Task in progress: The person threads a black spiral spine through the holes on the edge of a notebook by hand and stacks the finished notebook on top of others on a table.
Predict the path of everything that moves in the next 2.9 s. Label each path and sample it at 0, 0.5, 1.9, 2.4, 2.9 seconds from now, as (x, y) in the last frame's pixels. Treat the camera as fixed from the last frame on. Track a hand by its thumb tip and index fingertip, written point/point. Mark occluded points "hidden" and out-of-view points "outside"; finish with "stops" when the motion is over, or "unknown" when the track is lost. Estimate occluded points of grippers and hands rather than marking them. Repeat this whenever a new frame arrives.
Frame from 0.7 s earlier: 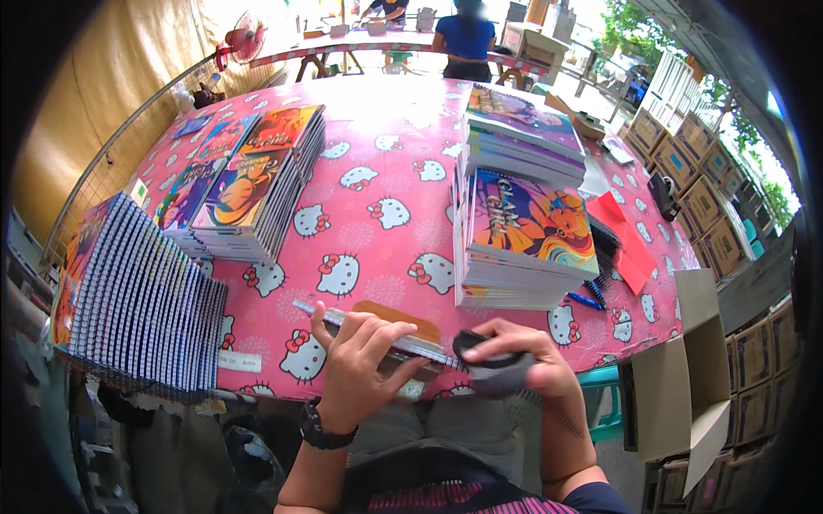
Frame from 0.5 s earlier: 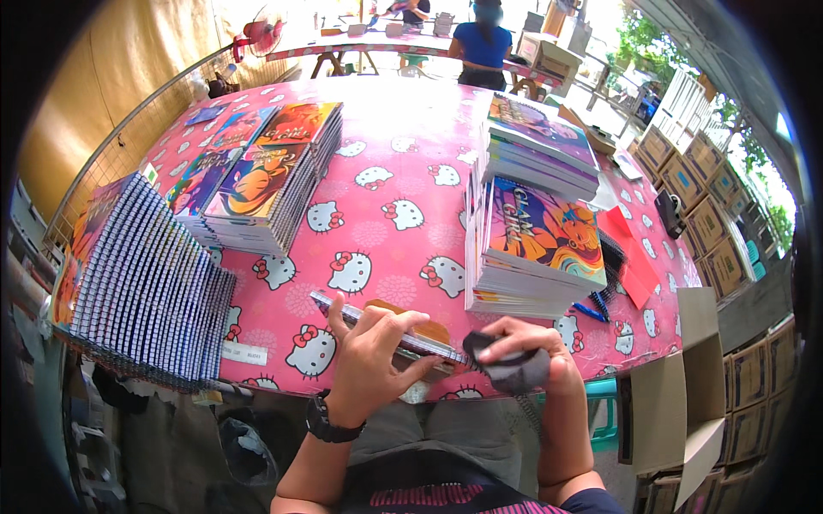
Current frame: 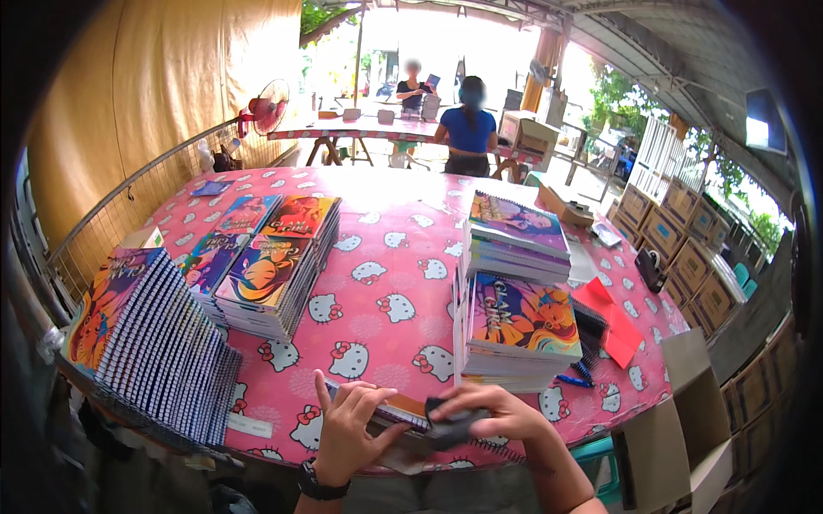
colorful notebook: (386, 418) (381, 420) (395, 413) (417, 420) (438, 440)
dark gray rubbing pad: (453, 425) (414, 401) (370, 368) (391, 379) (391, 379)
black spiral coil: (463, 439) (391, 413) (397, 400) (424, 408) (443, 419)
left hand: (407, 423)/(393, 389) (389, 424)/(370, 379) (334, 385)/(331, 362) (365, 386)/(366, 367) (423, 410)/(423, 399)
right hand: (464, 433)/(442, 416) (424, 407)/(416, 399) (379, 377)/(376, 366) (412, 406)/(404, 371) (433, 414)/(429, 392)

